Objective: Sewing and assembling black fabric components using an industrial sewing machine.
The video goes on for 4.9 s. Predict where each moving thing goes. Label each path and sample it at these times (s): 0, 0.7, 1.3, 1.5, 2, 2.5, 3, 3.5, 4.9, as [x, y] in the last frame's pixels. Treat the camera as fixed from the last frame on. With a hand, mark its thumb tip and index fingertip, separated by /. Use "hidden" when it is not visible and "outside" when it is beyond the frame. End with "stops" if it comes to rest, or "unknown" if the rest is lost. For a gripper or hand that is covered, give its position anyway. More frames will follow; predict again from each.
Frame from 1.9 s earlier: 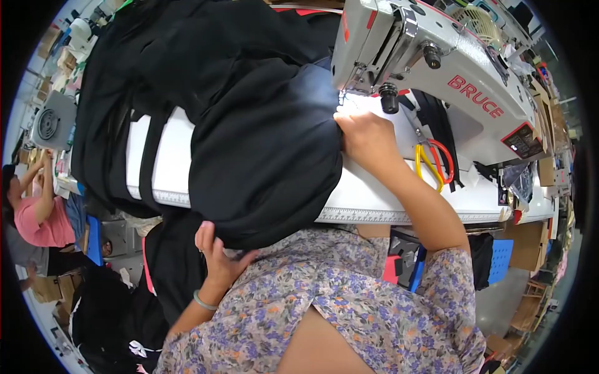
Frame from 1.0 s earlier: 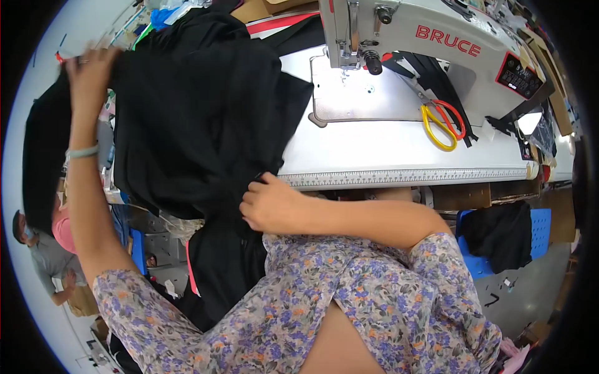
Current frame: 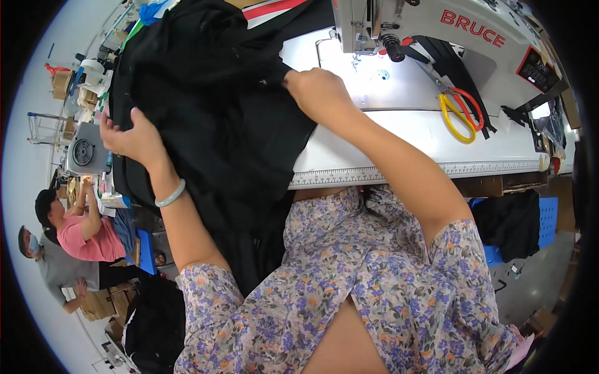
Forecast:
black jacket: [220, 126] [241, 140] [244, 140] [231, 103] [274, 126] [278, 126] [239, 110] stops
long black zipper: hidden hidden hidden hidden hidden hidden hidden [465, 95] [416, 197]
left hand: [131, 109]/[104, 115] [317, 69]/[314, 68] [286, 76]/[289, 72] [343, 95]/[333, 84] [346, 78]/[331, 75] [331, 81]/[328, 69] [387, 234]/[393, 216] [401, 207]/[400, 207] [417, 146]/[423, 150]
right hand: [286, 93]/[293, 85] [292, 189]/[271, 163] [315, 135]/[300, 111] [315, 190]/[310, 179] [355, 159]/[344, 148] [475, 104]/[479, 103] [478, 95]/[487, 103] [465, 85]/[471, 87] [434, 266]/[439, 263]

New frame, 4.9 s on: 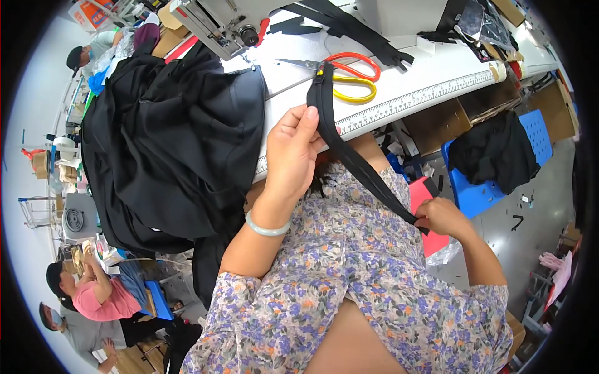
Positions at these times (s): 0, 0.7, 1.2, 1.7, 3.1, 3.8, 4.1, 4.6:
long black zipper: [354, 161] [313, 176] [319, 178] [243, 175] [173, 171] [263, 189] [251, 207] [247, 233]
left hand: [309, 109]/[322, 110] [306, 161]/[305, 140] [263, 142]/[283, 134] [133, 137]/[139, 126] [208, 270]/[254, 264] [268, 310]/[268, 311] [254, 282]/[247, 268] [199, 176]/[217, 171]
right hand: [419, 224]/[423, 220] [310, 167]/[299, 158] [314, 156]/[312, 154] [348, 206]/[345, 204] [213, 206]/[203, 203] [264, 62]/[261, 60] [231, 128]/[225, 134] [242, 191]/[239, 193]

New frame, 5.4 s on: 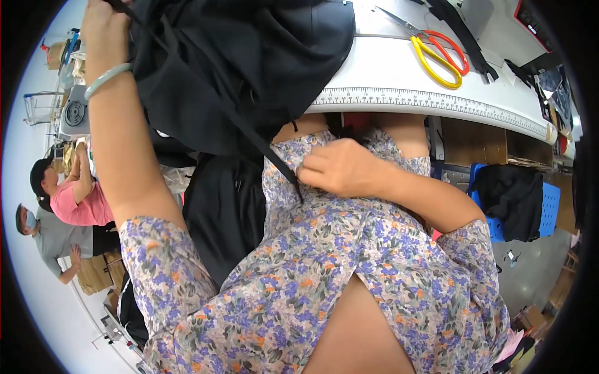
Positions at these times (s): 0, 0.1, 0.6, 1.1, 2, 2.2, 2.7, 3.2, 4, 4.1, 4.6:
black jacket: [239, 65] [239, 65] [239, 65] [239, 65] [251, 55] [248, 63] [246, 65] [242, 66] stops
long black zipper: [220, 108] [207, 98] [218, 67] [274, 83] [322, 69] [327, 80] [331, 101] [331, 105] [330, 107] [325, 120] [322, 110]
right hand: [311, 176]/[308, 171] [294, 175]/[292, 168] [246, 98]/[231, 77] [356, 33]/[332, 21] [373, 33]/[352, 17] [368, 39]/[350, 24] [366, 40]/[348, 28] [366, 40]/[351, 30] [369, 47]/[348, 30] [368, 52]/[346, 31] [365, 46]/[346, 32]

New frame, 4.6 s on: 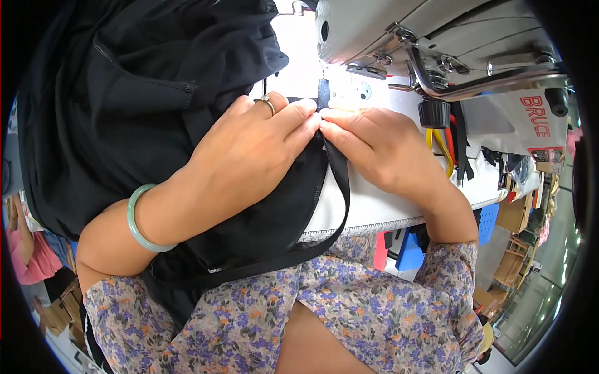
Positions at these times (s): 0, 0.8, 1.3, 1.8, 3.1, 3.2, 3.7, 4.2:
black jacket: [173, 131] [176, 128] [173, 131] [171, 130] [177, 103] [180, 102] [177, 96] [175, 110]
long black zipper: [295, 256] [295, 261] [298, 257] [296, 259] [300, 250] [302, 249] [303, 245] [301, 253]
left hand: [282, 142]/[308, 116] [285, 144]/[305, 117] [286, 141]/[301, 121] [291, 139]/[300, 120] [297, 107]/[302, 101] [297, 107]/[303, 100] [293, 108]/[303, 99] [290, 119]/[314, 102]
right hand: [349, 149]/[331, 129] [342, 156]/[328, 140] [348, 149]/[328, 128] [349, 145]/[329, 125] [355, 119]/[333, 98] [356, 118]/[332, 99] [346, 120]/[326, 101] [356, 127]/[336, 110]

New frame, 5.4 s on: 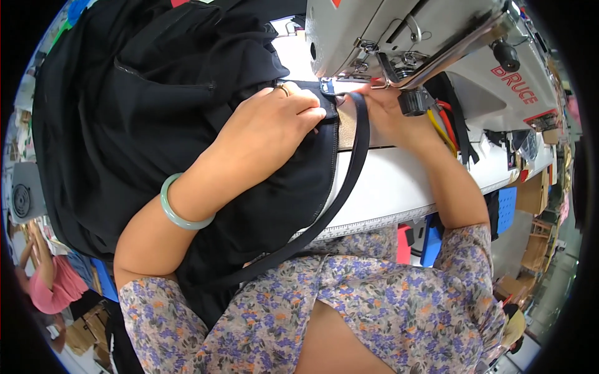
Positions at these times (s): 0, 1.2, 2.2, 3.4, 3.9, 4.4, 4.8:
long black zipper: [309, 236] [320, 249] [319, 230] [348, 237] [335, 180] [333, 215] [348, 192]
left hand: [305, 128]/[316, 115] [292, 128]/[320, 110] [304, 154]/[319, 133] [317, 168]/[327, 132] [299, 189]/[314, 150] [301, 173]/[323, 149] [309, 168]/[331, 140]
right hand: [359, 104]/[348, 98] [348, 117]/[342, 100] [346, 98]/[344, 87] [353, 146]/[351, 137] [342, 134]/[336, 125] [365, 152]/[351, 139] [369, 173]/[351, 156]

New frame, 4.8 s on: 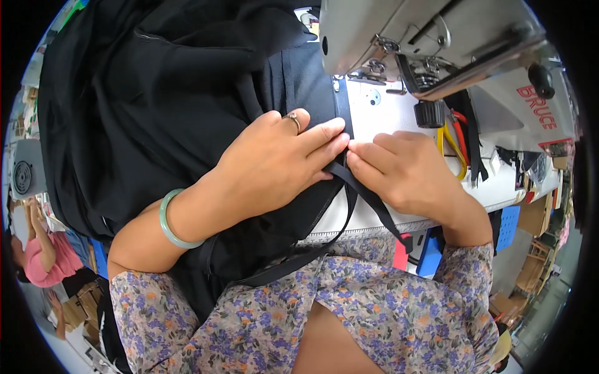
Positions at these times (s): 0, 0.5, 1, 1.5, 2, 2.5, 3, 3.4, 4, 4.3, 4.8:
black jacket: [197, 122] [200, 104] [234, 132] [228, 85] [253, 138] [259, 90] [245, 90] [240, 102] [238, 87] [243, 78] [235, 100]
long black zipper: [351, 196] [348, 170] [326, 190] [229, 66] [185, 107] [223, 107] [294, 47] [293, 47] [293, 30] [292, 34] [275, 72]
left hand: [313, 167]/[339, 141] [314, 117]/[327, 110] [160, 2]/[149, 1] [306, 102]/[329, 92] [292, 61]/[306, 50] [331, 194]/[319, 163] [331, 122]/[332, 103] [340, 141]/[360, 110] [332, 103]/[351, 91] [332, 114]/[338, 102] [322, 152]/[350, 126]
right hand: [374, 179]/[358, 160] [368, 131]/[347, 116] [354, 141]/[368, 132] [267, 214]/[268, 197] [364, 163]/[363, 150] [373, 111]/[363, 91] [377, 124]/[378, 109] [379, 149]/[368, 131] [377, 128]/[366, 111] [367, 118]/[362, 103] [380, 141]/[371, 132]

